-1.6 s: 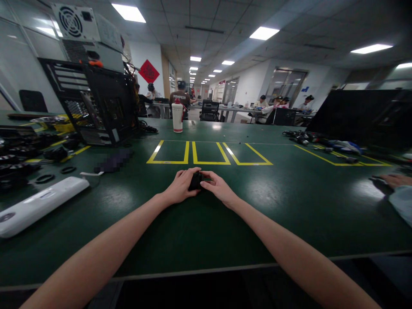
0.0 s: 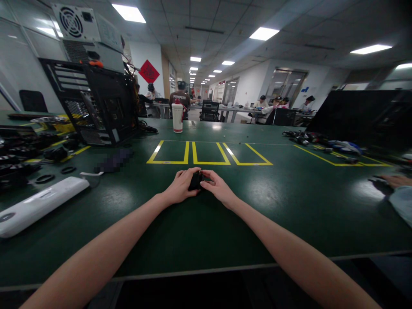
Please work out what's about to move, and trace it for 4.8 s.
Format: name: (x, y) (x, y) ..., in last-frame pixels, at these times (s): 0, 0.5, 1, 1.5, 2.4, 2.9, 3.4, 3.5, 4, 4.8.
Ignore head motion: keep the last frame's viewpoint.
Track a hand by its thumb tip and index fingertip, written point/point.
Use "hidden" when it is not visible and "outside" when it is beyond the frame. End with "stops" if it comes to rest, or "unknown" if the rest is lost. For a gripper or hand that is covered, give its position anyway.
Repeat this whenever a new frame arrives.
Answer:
black cylindrical lens body: (194, 180) (194, 180) (194, 180) (181, 171) (105, 241) (89, 250) (69, 261) (96, 240) (181, 182) (194, 178)
black lens ring: (202, 179) (202, 179) (203, 179) (205, 180) (213, 222) hidden hidden hidden hidden hidden
left hand: (198, 190)/(201, 170) (198, 191)/(201, 170) (198, 190)/(201, 169) (187, 177)/(180, 163) (112, 249)/(114, 215) unknown
right hand: (201, 183)/(200, 173) (202, 183)/(201, 173) (202, 185)/(202, 175) (206, 185)/(206, 174) (216, 234)/(210, 211) outside/(63, 255) (56, 263)/(84, 234) (82, 248)/(101, 221) (188, 184)/(188, 182) (201, 177)/(199, 172)

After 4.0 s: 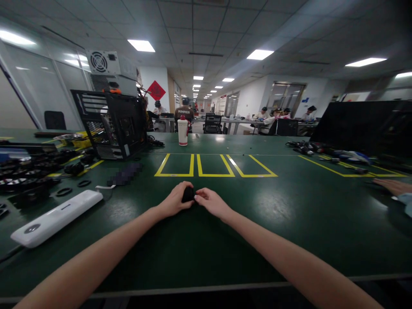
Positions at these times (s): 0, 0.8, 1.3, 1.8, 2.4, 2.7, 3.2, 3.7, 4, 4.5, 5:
black cylindrical lens body: (188, 195) (200, 191) stops
left hand: (192, 203)/(194, 189) (206, 200)/(206, 180) stops
right hand: (195, 197)/(194, 194) (206, 189)/(204, 185) (205, 192)/(203, 185) (204, 187)/(203, 185) (204, 186)/(204, 185) (203, 189)/(203, 186) (203, 185)/(204, 185) (204, 191)/(204, 185) (203, 187)/(202, 185) (204, 188)/(203, 185) (204, 193)/(203, 185)

